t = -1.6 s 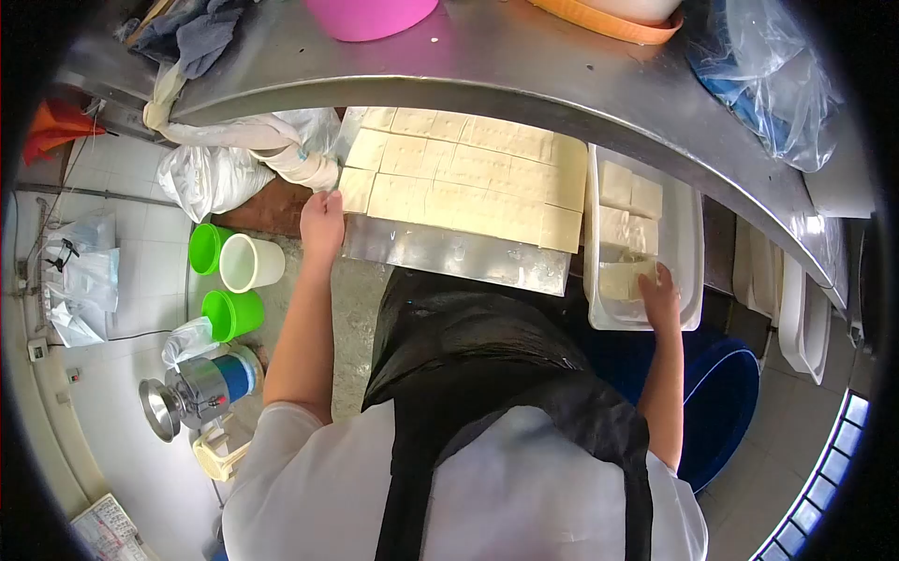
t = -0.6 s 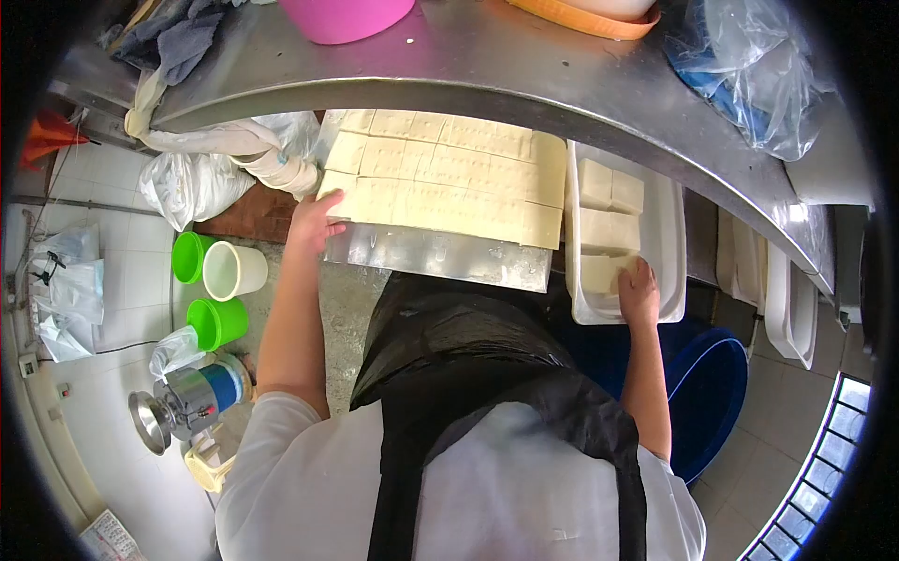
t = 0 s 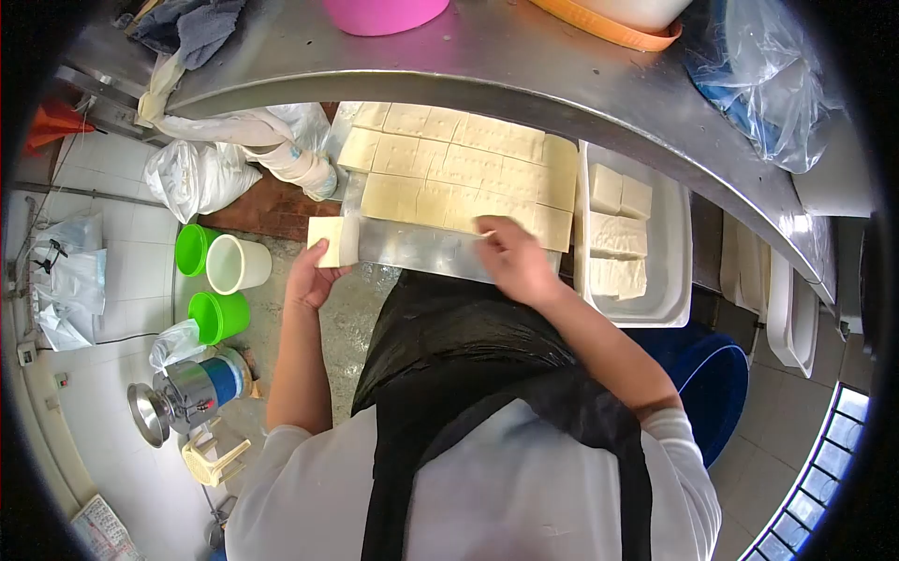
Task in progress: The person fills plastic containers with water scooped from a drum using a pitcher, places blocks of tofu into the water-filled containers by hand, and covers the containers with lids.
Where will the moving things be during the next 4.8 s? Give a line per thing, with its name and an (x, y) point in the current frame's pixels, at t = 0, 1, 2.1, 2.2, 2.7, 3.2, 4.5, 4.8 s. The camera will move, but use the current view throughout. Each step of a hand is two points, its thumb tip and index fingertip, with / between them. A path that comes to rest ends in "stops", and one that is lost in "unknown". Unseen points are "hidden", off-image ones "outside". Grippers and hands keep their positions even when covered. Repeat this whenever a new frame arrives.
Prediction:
tofu block: (330, 241) (664, 214) (663, 205) stops
tofu block: (391, 198) (380, 198) (375, 210) (372, 220) (388, 261) (534, 237) (660, 239) (664, 236)
left hand: (325, 236)/(335, 229) (376, 180)/(361, 193) (381, 201)/(376, 193) (377, 212)/(375, 201) (391, 250)/(392, 238) (528, 223)/(528, 209) (438, 178)/(423, 187) (456, 195)/(445, 184)
right hand: (479, 244)/(481, 221) (669, 201)/(680, 195) (596, 195)/(608, 177) (539, 216)/(544, 193) (411, 226)/(400, 240) (559, 214)/(532, 205) (664, 236)/(671, 227) (670, 234)/(685, 226)

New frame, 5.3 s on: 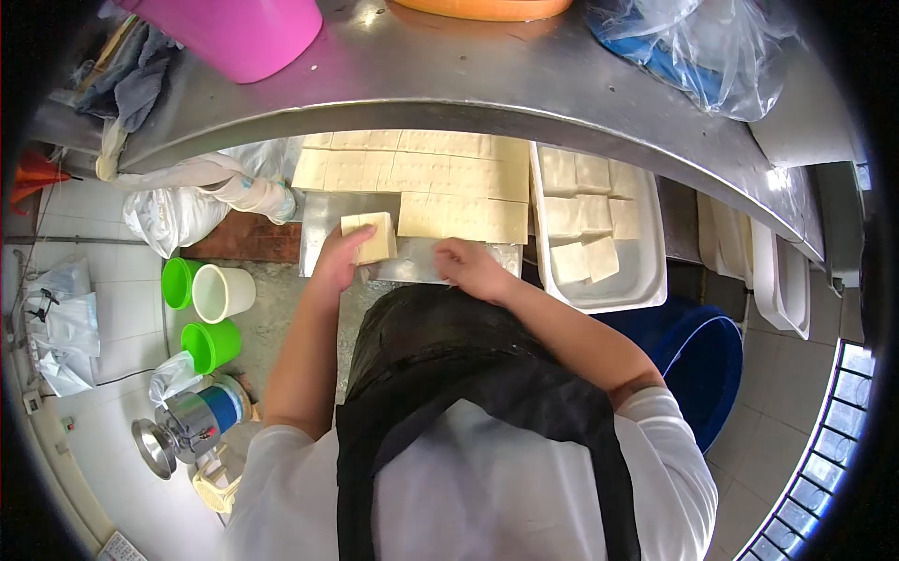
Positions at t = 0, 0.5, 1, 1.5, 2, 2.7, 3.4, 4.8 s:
tofu block: (601, 258) (601, 258) (601, 258) (601, 258) (601, 258) (605, 254) (601, 234) (601, 234)
tofu block: (369, 238) (454, 253) (641, 259) (633, 259) (629, 259) (630, 247) (629, 236) (633, 238)
tofu block: (421, 216) (421, 216) (421, 216) (421, 216) (421, 216) (421, 216) (421, 214) (428, 250)
left hand: (373, 225)/(373, 214) (420, 240)/(434, 235) (387, 287)/(373, 253) (382, 283)/(382, 272) (557, 272)/(562, 241) (578, 253)/(594, 228) (412, 204)/(386, 201) (428, 235)/(434, 225)
right hand: (436, 254)/(439, 243) (469, 231)/(447, 225) (656, 248)/(646, 238) (628, 243)/(641, 231) (620, 247)/(638, 232) (622, 245)/(618, 247) (621, 232)/(622, 232) (477, 245)/(490, 219)

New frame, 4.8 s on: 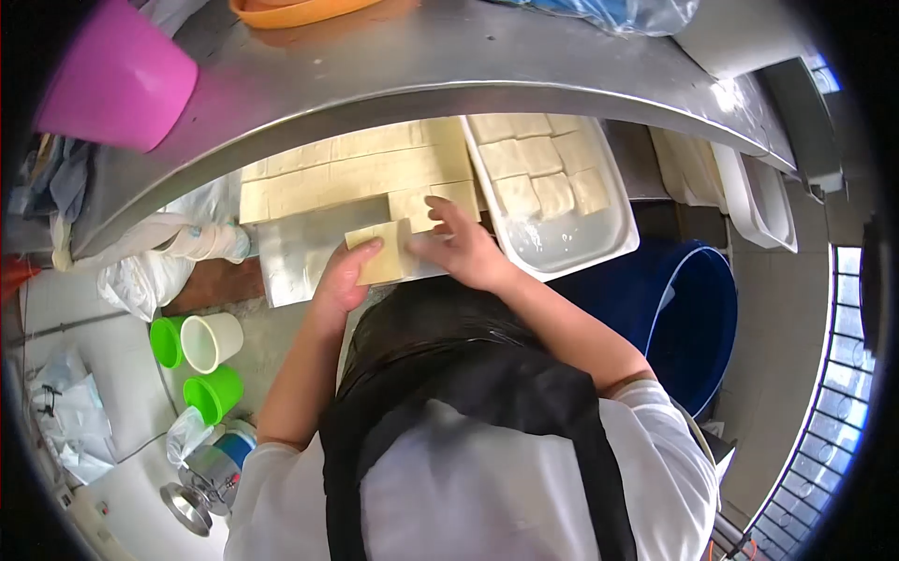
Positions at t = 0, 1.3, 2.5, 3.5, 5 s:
tofu block: (381, 252) (527, 234) stops
tofu block: (410, 208) (418, 215) (562, 232) (570, 229) (570, 229)
tofu block: (458, 199) (458, 199) (458, 199) (439, 203) (595, 219)
left hand: (375, 238)/(381, 226) (436, 201)/(416, 188) (359, 299)/(334, 259) (416, 203)/(428, 208) (393, 249)/(401, 252)
right hand: (422, 237)/(431, 207) (539, 225)/(547, 206) (568, 219)/(577, 212) (422, 215)/(458, 187) (582, 236)/(585, 232)

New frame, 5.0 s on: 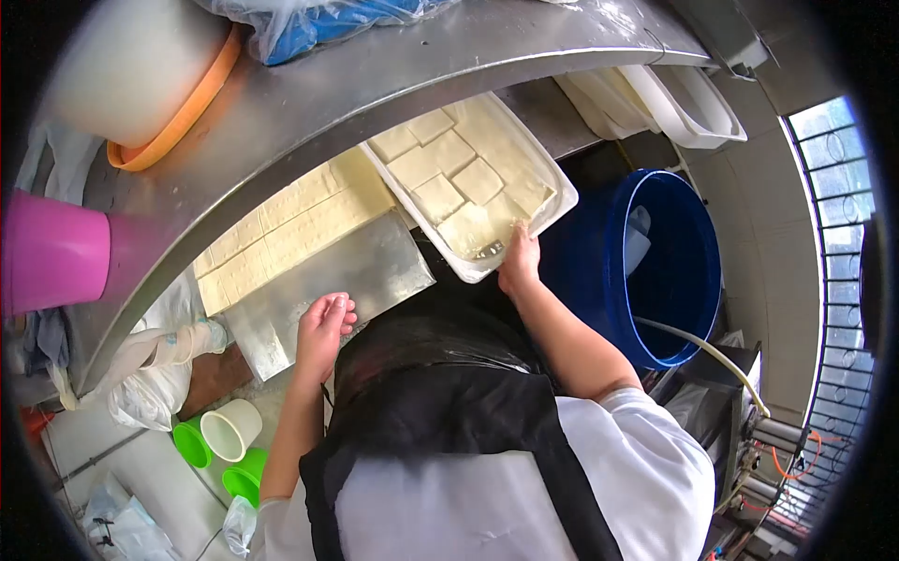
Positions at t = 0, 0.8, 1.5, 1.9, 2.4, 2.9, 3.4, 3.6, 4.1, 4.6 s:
white plastic container of tofu: (466, 180) (465, 171) (486, 161) (517, 145) (548, 124) (560, 115) stops
white plastic container: (685, 107) (685, 107) (685, 107) (686, 103) (698, 114) (635, 139) (503, 132) (485, 141) (452, 172) (452, 174)
left hand: (339, 296)/(348, 295) (425, 278)/(418, 265) (470, 242)/(445, 215) (494, 204)/(482, 185) (526, 164)/(512, 145) (503, 207)/(500, 213) (302, 362)/(311, 365) (262, 375)/(267, 381) (248, 353)/(255, 352) (248, 354)/(255, 360)
right hand: (517, 213)/(521, 207) (522, 212)/(535, 195) (738, 144)/(725, 168) (711, 112)/(697, 127) (717, 150)/(709, 147) (673, 215)/(664, 194) (550, 194)/(557, 168) (506, 199)/(532, 176) (423, 252)/(448, 237) (402, 263)/(410, 259)

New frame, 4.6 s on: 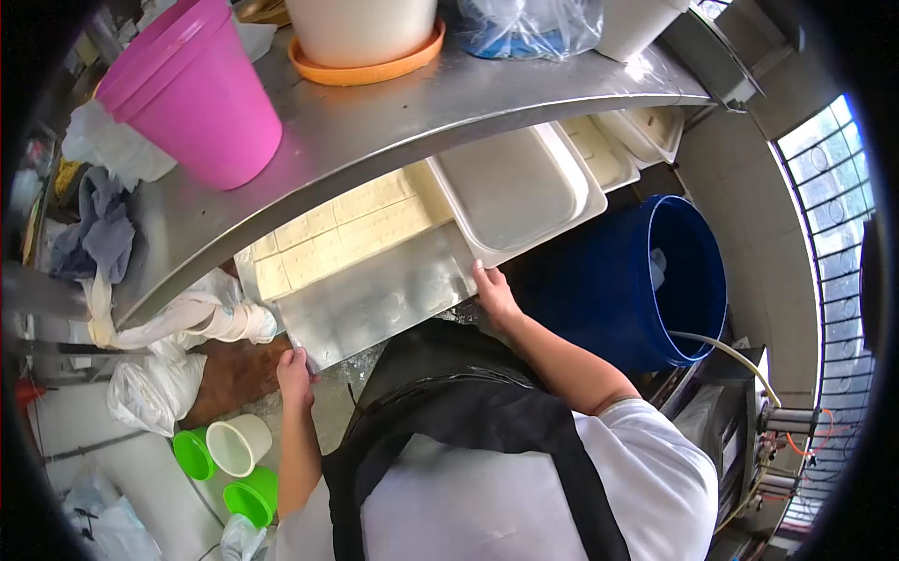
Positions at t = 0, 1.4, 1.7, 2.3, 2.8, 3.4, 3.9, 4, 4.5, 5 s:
white plastic container: (513, 189) (501, 184) (501, 184) (501, 184) (501, 184) (503, 186) (507, 193) (508, 193) (498, 188) (494, 184)
translucent plastic pitcher: (656, 268) (656, 268) (644, 281) (624, 281) (601, 306) (634, 281) (708, 278) (703, 278) (676, 262) (671, 227)
left hand: (299, 345)/(306, 352) (312, 355)/(296, 372) (382, 350)/(352, 372) (452, 415)/(439, 428) (542, 285)/(518, 280) (549, 264)/(539, 254) (579, 251)/(569, 232) (592, 239)/(580, 222) (555, 272)/(545, 258) (541, 271)/(534, 272)
right hand: (476, 258)/(475, 260) (666, 240)/(667, 239) (661, 265)/(670, 271) (649, 244)/(646, 252) (605, 285)/(604, 273) (638, 279)/(642, 272) (721, 256)/(726, 229) (716, 253)/(717, 221) (657, 248)/(644, 220) (629, 240)/(615, 225)

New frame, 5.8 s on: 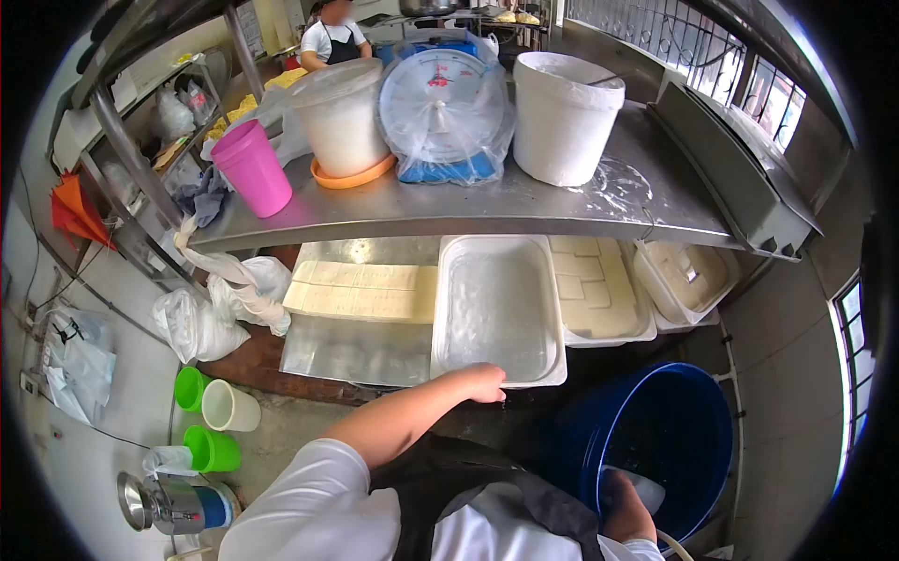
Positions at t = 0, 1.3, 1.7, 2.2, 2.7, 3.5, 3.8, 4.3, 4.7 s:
translucent plastic pitcher: (635, 491) (635, 402) (613, 386) (630, 369) (664, 412) (626, 448) stops
left hand: (502, 396)/(498, 383) (547, 352)/(540, 347) (518, 348)/(516, 342) (535, 383)/(535, 375) (491, 399)/(477, 383) (452, 398)/(450, 388) (374, 403)/(372, 404) (286, 352)/(277, 351) (306, 362)/(316, 365)
right hand: (600, 475)/(606, 471) (631, 369)/(635, 332) (566, 359)/(566, 330) (555, 362)/(556, 337) (645, 377)/(654, 351) (609, 373)/(611, 366) (508, 387)/(509, 381) (399, 367)/(401, 356) (422, 352)/(426, 327)

